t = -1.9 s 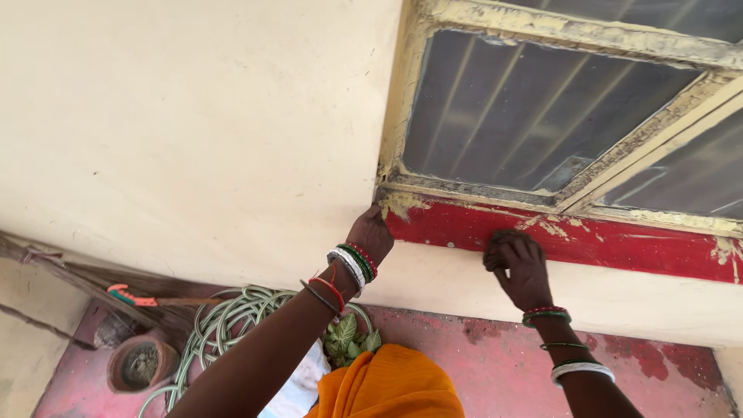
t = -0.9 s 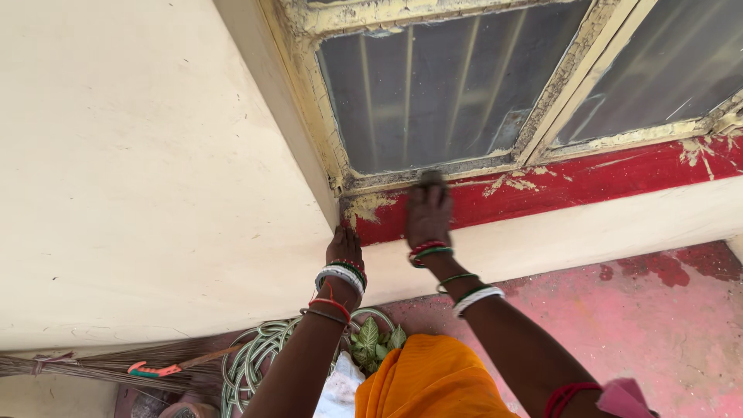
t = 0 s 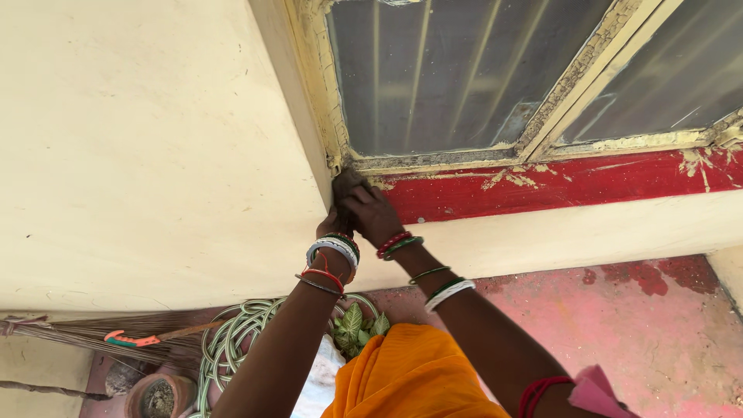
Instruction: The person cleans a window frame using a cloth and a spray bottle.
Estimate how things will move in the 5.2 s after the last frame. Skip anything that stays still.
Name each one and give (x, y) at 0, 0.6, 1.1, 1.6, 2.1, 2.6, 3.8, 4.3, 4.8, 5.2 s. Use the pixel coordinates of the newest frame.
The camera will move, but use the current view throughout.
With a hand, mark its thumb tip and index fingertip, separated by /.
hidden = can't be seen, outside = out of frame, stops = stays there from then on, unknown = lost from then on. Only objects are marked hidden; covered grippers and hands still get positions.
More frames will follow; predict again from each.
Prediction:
dark grey-brown cleaning cloth: (347, 188) (376, 185) (369, 182) (368, 192) (356, 206) (346, 201) (423, 195) (409, 195) (432, 186) (431, 178)
left hand: (332, 211)/(340, 203) (328, 205)/(332, 200) (329, 201)/(333, 199) (331, 207)/(334, 203) (334, 215)/(340, 209) (338, 219)/(345, 216) (364, 247)/(360, 237) (398, 230)/(382, 198) (386, 238)/(365, 197) (378, 227)/(358, 192)
right hand: (358, 222)/(345, 203) (382, 200)/(371, 188) (384, 203)/(368, 189) (385, 215)/(368, 202) (370, 223)/(358, 213) (360, 217)/(346, 207) (432, 211)/(419, 188) (398, 213)/(407, 193) (428, 205)/(429, 191) (425, 202)/(426, 181)

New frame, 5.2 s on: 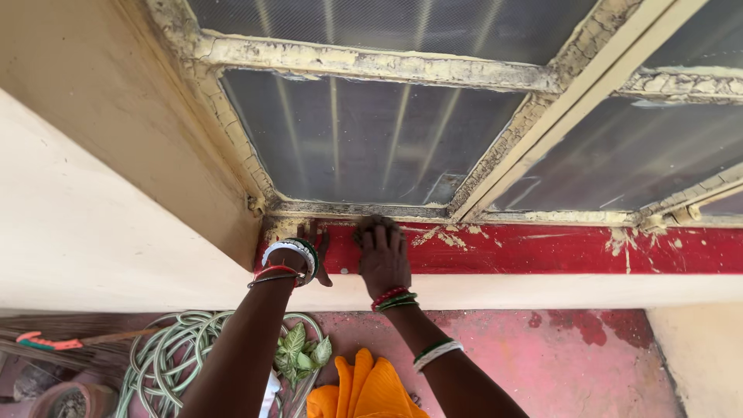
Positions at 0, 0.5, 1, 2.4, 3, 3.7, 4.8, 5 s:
dark grey-brown cleaning cloth: (374, 229) (396, 233) (402, 230) (444, 239) (469, 239) (468, 240) (507, 238) (485, 234)
right hand: (365, 253)/(368, 232) (396, 249)/(394, 233) (397, 250)/(393, 233) (433, 255)/(434, 239) (467, 255)/(468, 240) (465, 258)/(465, 238) (505, 252)/(502, 235) (479, 251)/(477, 238)

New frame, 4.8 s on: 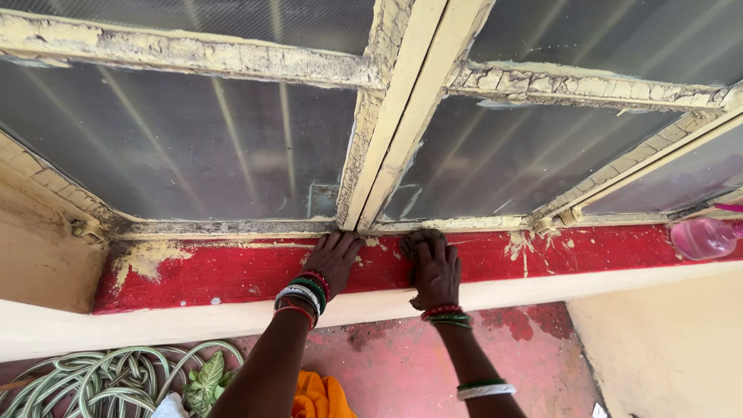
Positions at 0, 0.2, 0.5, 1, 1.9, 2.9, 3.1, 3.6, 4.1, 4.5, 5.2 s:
dark grey-brown cleaning cloth: (420, 244) (397, 241) (414, 247) (378, 245) (400, 246) (429, 241) (428, 243) (467, 241) (434, 243) (470, 240) (463, 240)
left hand: (344, 261)/(360, 240) (342, 266)/(362, 235) (341, 267)/(360, 236) (342, 270)/(359, 236) (342, 267)/(359, 235) (377, 267)/(391, 239) (396, 270)/(406, 235) (392, 267)/(403, 237) stops
right hand: (418, 259)/(416, 241) (392, 260)/(389, 245) (411, 295)/(411, 251) (378, 266)/(375, 244) (398, 277)/(396, 247) (424, 259)/(424, 231) (422, 259)/(423, 233) (454, 280)/(460, 233) (435, 269)/(429, 241) (457, 252)/(456, 239) (449, 253)/(450, 239)

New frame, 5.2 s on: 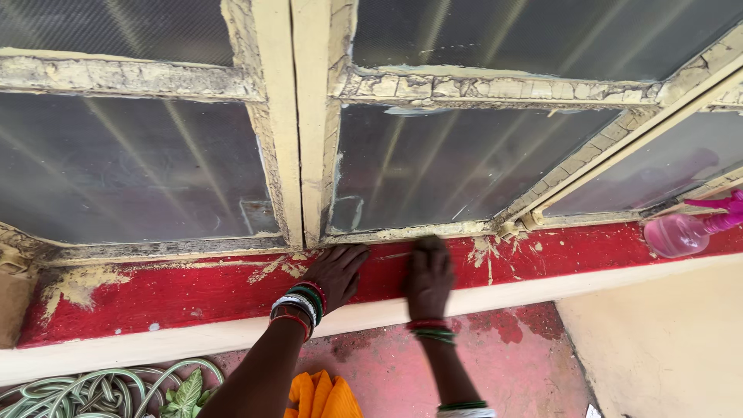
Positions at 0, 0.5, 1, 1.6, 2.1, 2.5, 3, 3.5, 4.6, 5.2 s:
dark grey-brown cleaning cloth: (427, 250) (451, 252) (428, 252) (411, 250) (438, 248) (436, 249) (434, 246) (434, 246) (487, 245) (489, 246)
left hand: (357, 280)/(365, 250) (356, 280)/(365, 252) (355, 281)/(365, 253) (353, 280)/(362, 252) (355, 278)/(364, 251) (351, 279)/(364, 249) (360, 270)/(377, 244) (405, 273)/(413, 240) (409, 276)/(420, 241) (411, 276)/(422, 241)
right hand: (414, 263)/(415, 248) (432, 274)/(438, 252) (415, 300)/(417, 252) (400, 297)/(402, 256) (429, 265)/(429, 252) (429, 264)/(428, 243) (425, 263)/(423, 242) (425, 263)/(427, 243) (478, 263)/(483, 241) (483, 259)/(485, 246)

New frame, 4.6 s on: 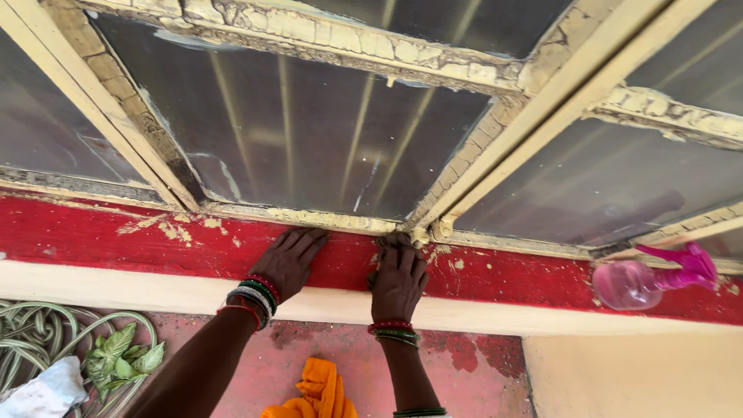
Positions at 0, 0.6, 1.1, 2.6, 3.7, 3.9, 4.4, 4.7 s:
dark grey-brown cleaning cloth: (392, 247) (392, 248) (394, 248) (390, 244) (391, 243) (354, 243) (359, 242) (387, 244)
right hand: (379, 265)/(388, 242) (384, 261)/(389, 248) (391, 262)/(393, 248) (384, 264)/(386, 244) (390, 263)/(390, 246) (353, 271)/(346, 249) (354, 265)/(347, 247) (383, 264)/(382, 247)

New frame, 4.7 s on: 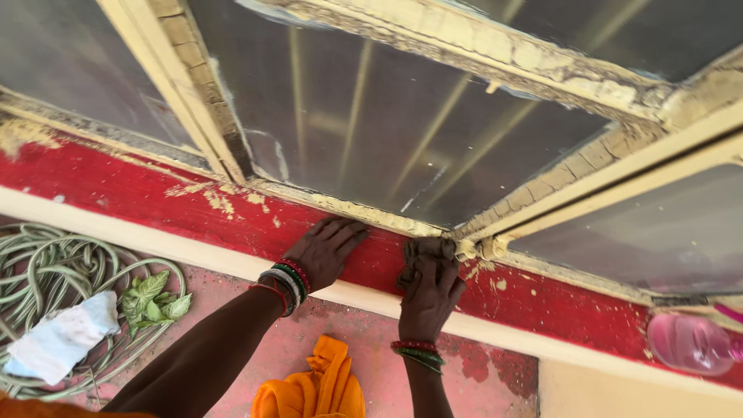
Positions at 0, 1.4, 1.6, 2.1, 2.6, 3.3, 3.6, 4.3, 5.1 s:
dark grey-brown cleaning cloth: (426, 253) (420, 251) (428, 247) (447, 268) (448, 265) (443, 267) (479, 270) (505, 275) (423, 251)
left hand: (343, 257)/(366, 227) (358, 249)/(382, 228) (394, 264)/(414, 236) (394, 272)/(408, 247) (376, 270)/(393, 244) (381, 280)/(401, 254) (377, 279)/(400, 255) (373, 273)/(399, 252) (365, 274)/(388, 250)
right hand: (417, 272)/(420, 255) (410, 282)/(419, 251) (405, 300)/(420, 257) (437, 299)/(443, 277) (443, 293)/(443, 272) (433, 306)/(444, 273) (457, 288)/(470, 269) (481, 296)/(486, 277) (409, 279)/(412, 257)

